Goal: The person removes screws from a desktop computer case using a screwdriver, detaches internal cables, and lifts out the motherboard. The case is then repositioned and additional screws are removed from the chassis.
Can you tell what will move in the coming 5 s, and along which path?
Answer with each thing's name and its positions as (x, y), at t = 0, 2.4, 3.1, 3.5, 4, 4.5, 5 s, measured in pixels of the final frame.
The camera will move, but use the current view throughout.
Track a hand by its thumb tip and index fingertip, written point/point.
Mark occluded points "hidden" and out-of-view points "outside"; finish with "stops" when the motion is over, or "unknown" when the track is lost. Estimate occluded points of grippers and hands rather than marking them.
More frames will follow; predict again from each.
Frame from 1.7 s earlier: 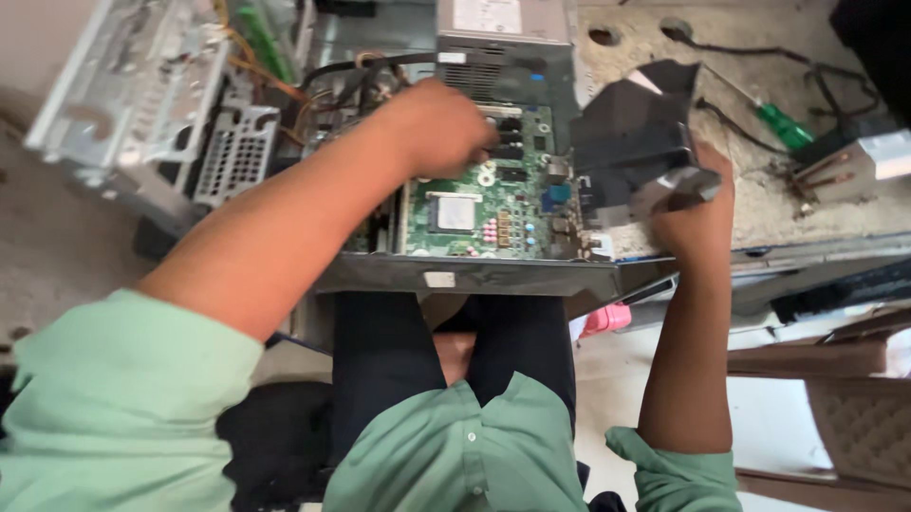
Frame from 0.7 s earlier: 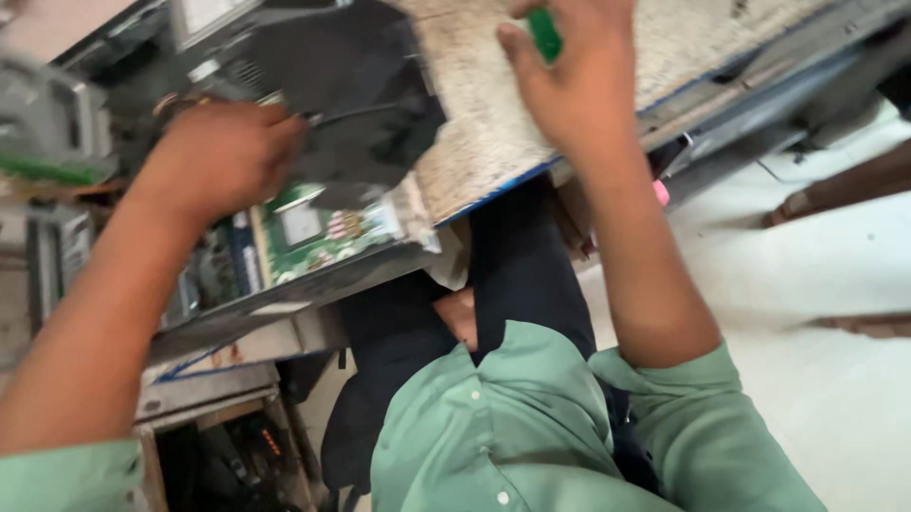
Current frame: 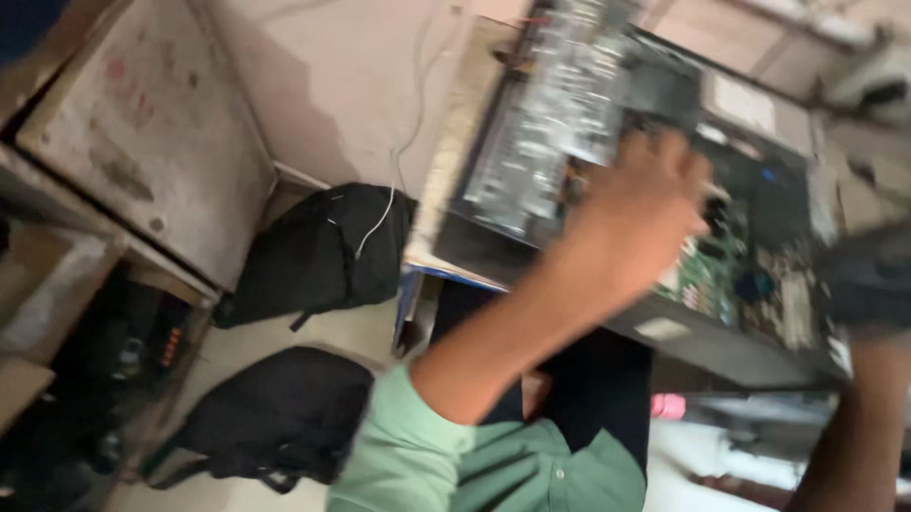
green motherboard: (705, 263) (705, 263) (705, 263) (705, 263) (705, 263) (686, 255) (677, 251)
left hand: (694, 232)/(678, 184) (611, 270)/(569, 270) (589, 170)/(573, 168) (585, 169)/(566, 174) (596, 161)/(580, 102) (592, 151)/(589, 117) (595, 136)/(585, 116)
right hand: (825, 281)/(850, 262) (812, 318)/(824, 308) (795, 217)/(772, 191) (640, 233)/(631, 203) (643, 185)/(643, 179) (616, 199)/(647, 235) (602, 200)/(650, 239)

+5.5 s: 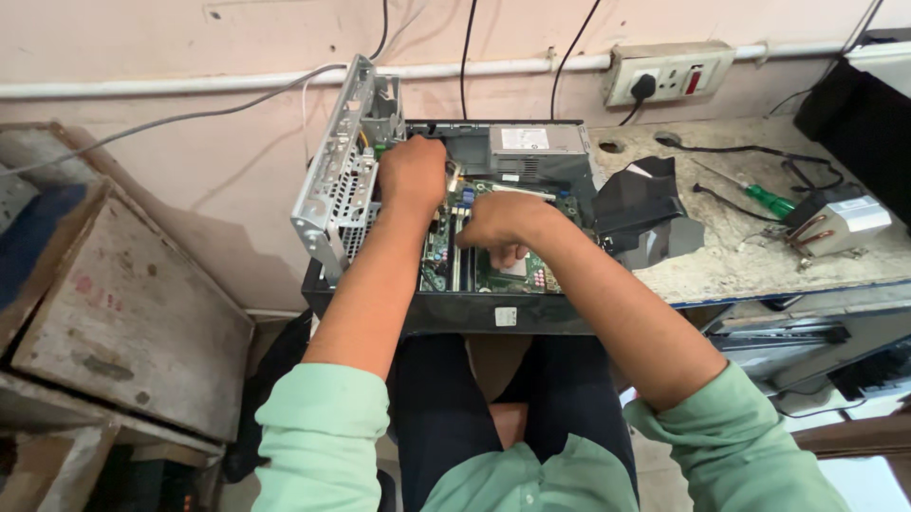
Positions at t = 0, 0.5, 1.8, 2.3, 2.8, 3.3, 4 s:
bundle of power cables with white connectors: (450, 171) (453, 164) (458, 161) (470, 150) (461, 144) (461, 168) (435, 186)
left hand: (433, 168)/(432, 166) (449, 167)/(439, 161) (467, 154)/(442, 145) (471, 169)/(458, 172) (454, 161)/(448, 155) (443, 168)/(438, 161) (420, 277)/(428, 234)

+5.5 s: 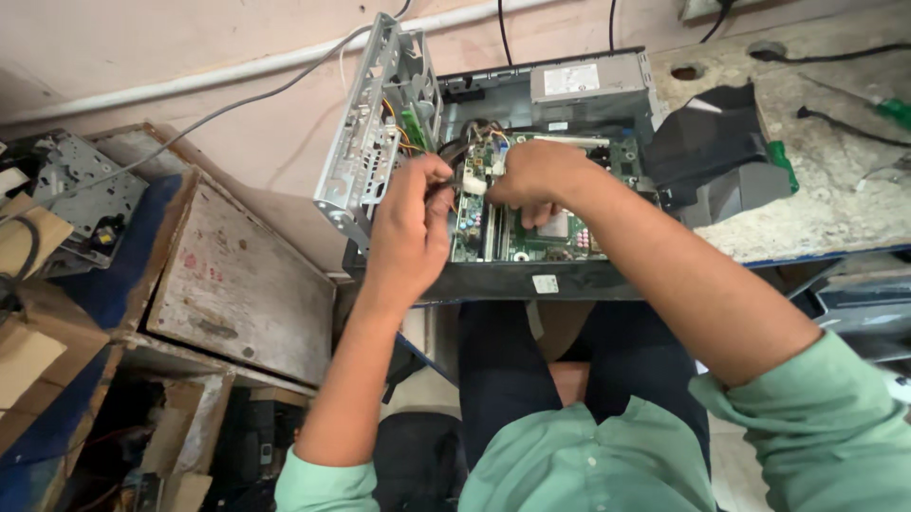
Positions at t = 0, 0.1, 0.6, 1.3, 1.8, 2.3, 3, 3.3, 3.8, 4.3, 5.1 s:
green motherboard: (548, 202) (547, 201) (546, 199) (546, 200) (547, 198) (535, 203) (539, 202) (539, 201) (525, 213) stops
bundle of power cables with white connectors: (464, 154) (464, 152) (464, 150) (457, 156) (463, 144) (488, 121) stops
left hand: (444, 192)/(443, 170) (451, 203)/(448, 190) (471, 230)/(453, 160) (429, 235)/(441, 211) (445, 212)/(449, 198) (472, 138)/(469, 122) (462, 131)/(465, 119) (469, 139)/(457, 117) (471, 139)/(444, 95) (476, 132)/(453, 109) (464, 119)/(466, 107)
right hand: (493, 200)/(521, 213) (492, 200)/(524, 213) (493, 200)/(525, 215) (494, 201)/(522, 215) (494, 201)/(524, 213) (497, 204)/(536, 219) (498, 203)/(534, 212) (499, 201)/(532, 212) (483, 237)/(496, 211) (465, 203)/(461, 202) (501, 124)/(492, 120)

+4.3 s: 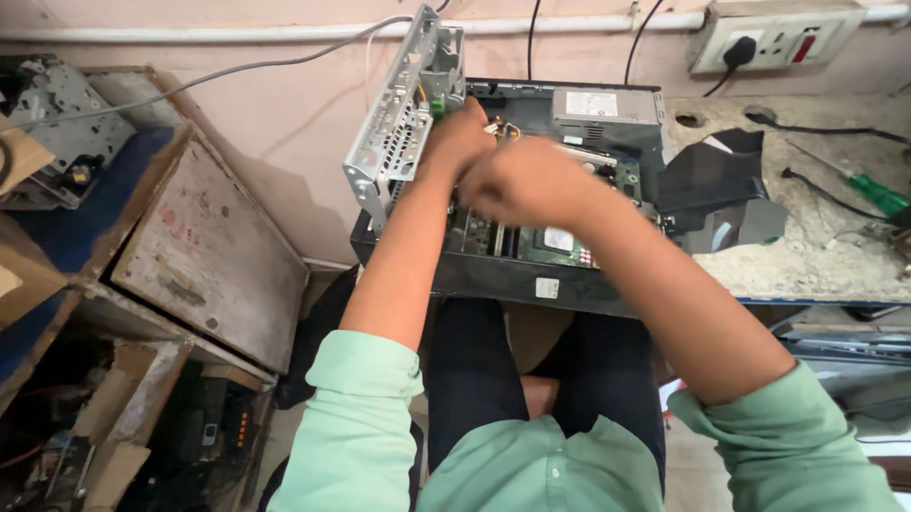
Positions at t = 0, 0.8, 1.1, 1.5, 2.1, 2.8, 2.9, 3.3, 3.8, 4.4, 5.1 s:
green motherboard: (555, 220) (555, 220) (555, 220) (555, 220) (555, 220) (550, 203) (551, 200) (556, 199) (573, 195) (560, 197) (558, 203)
left hand: (491, 139)/(471, 114) (482, 125)/(483, 114) (483, 123)/(488, 119) (480, 122)/(483, 114) (489, 120)/(488, 100) (490, 125)/(494, 114) (490, 125)/(494, 114) (492, 124)/(495, 109) (496, 154)/(483, 115) (492, 158)/(481, 107) (487, 154)/(475, 131)
right hand: (479, 201)/(474, 200) (518, 135)/(509, 131) (507, 129)/(489, 120) (494, 122)/(492, 116) (507, 162)/(528, 145) (467, 234)/(469, 223) (462, 235)/(464, 225) (457, 254)/(460, 250) (456, 252)/(460, 236) (474, 240)/(471, 237) (452, 243)/(452, 230)

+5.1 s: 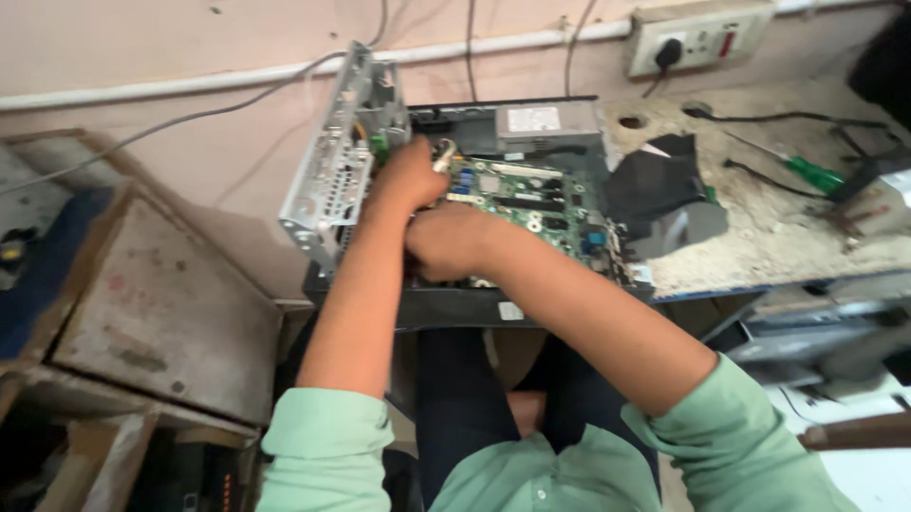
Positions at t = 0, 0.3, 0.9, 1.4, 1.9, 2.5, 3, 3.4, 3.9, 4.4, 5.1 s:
green motherboard: (512, 220) (514, 222) (512, 215) (510, 207) (507, 217) (504, 216) (504, 210) (501, 210) (503, 205) stops
bundle of power cables with white connectors: (443, 154) (444, 156) (446, 149) (438, 134) (457, 135) (456, 141) (445, 133) (444, 130) (436, 137) (436, 142) (441, 129)
left hand: (439, 178)/(425, 155) (435, 179)/(427, 157) (451, 179)/(429, 150) (451, 166)/(435, 121) (448, 164)/(437, 131) (453, 167)/(456, 121) (451, 150)/(432, 102) (454, 149)/(423, 146) (446, 135)/(442, 150) (434, 151)/(432, 153) (458, 124)/(421, 88)
right hand: (413, 273)/(411, 260) (408, 278)/(409, 264) (419, 274)/(427, 263) (432, 247)/(423, 240) (496, 115)/(506, 104) (488, 132)/(487, 114) (463, 125)/(476, 121) (467, 112)/(471, 117) (471, 100)/(475, 100) (454, 93)/(473, 93) (467, 75)/(499, 121)

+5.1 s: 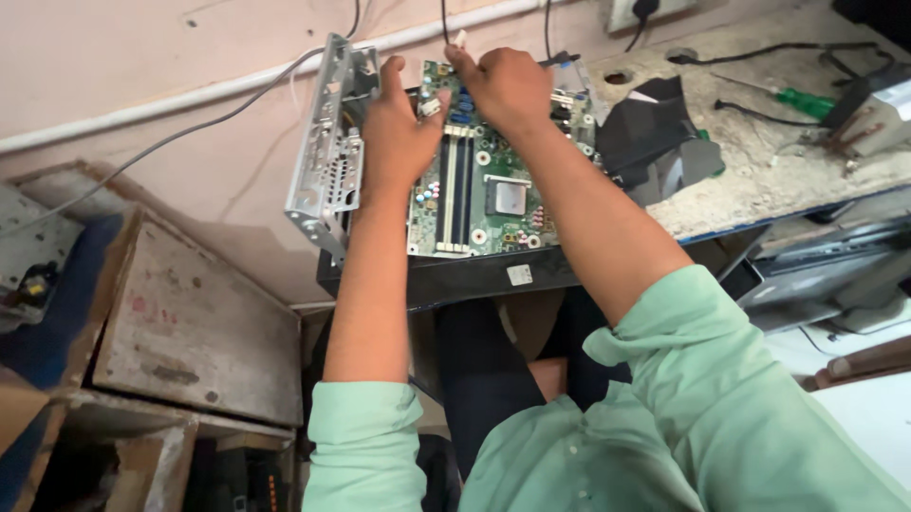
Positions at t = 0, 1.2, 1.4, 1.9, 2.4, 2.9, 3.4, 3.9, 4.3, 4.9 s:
green motherboard: (501, 168) (495, 169) (496, 162) (483, 159) (469, 152) (470, 147) (458, 137) (459, 140) (441, 119) (403, 118)
bundle of power cables with white connectors: (428, 108) (397, 153) (397, 153) (397, 153) hidden hidden hidden hidden hidden hidden
left hand: (444, 100)/(403, 70) (437, 211)/(405, 215) (448, 192)/(422, 201) (414, 184)/(409, 170) (391, 195)/(399, 181) (405, 166)/(407, 169) (375, 161)/(383, 160) (389, 148)/(380, 145) (361, 85)/(366, 96) (289, 87)/(303, 111)
right hand: (447, 49)/(485, 92) (450, 53)/(470, 93) (456, 39)/(475, 64) (445, 25)/outside (469, 26)/outside (458, 25)/(468, 33) (401, 162)/(408, 160) (474, 210)/(512, 171) (451, 230)/(515, 139) (469, 225)/(504, 120)

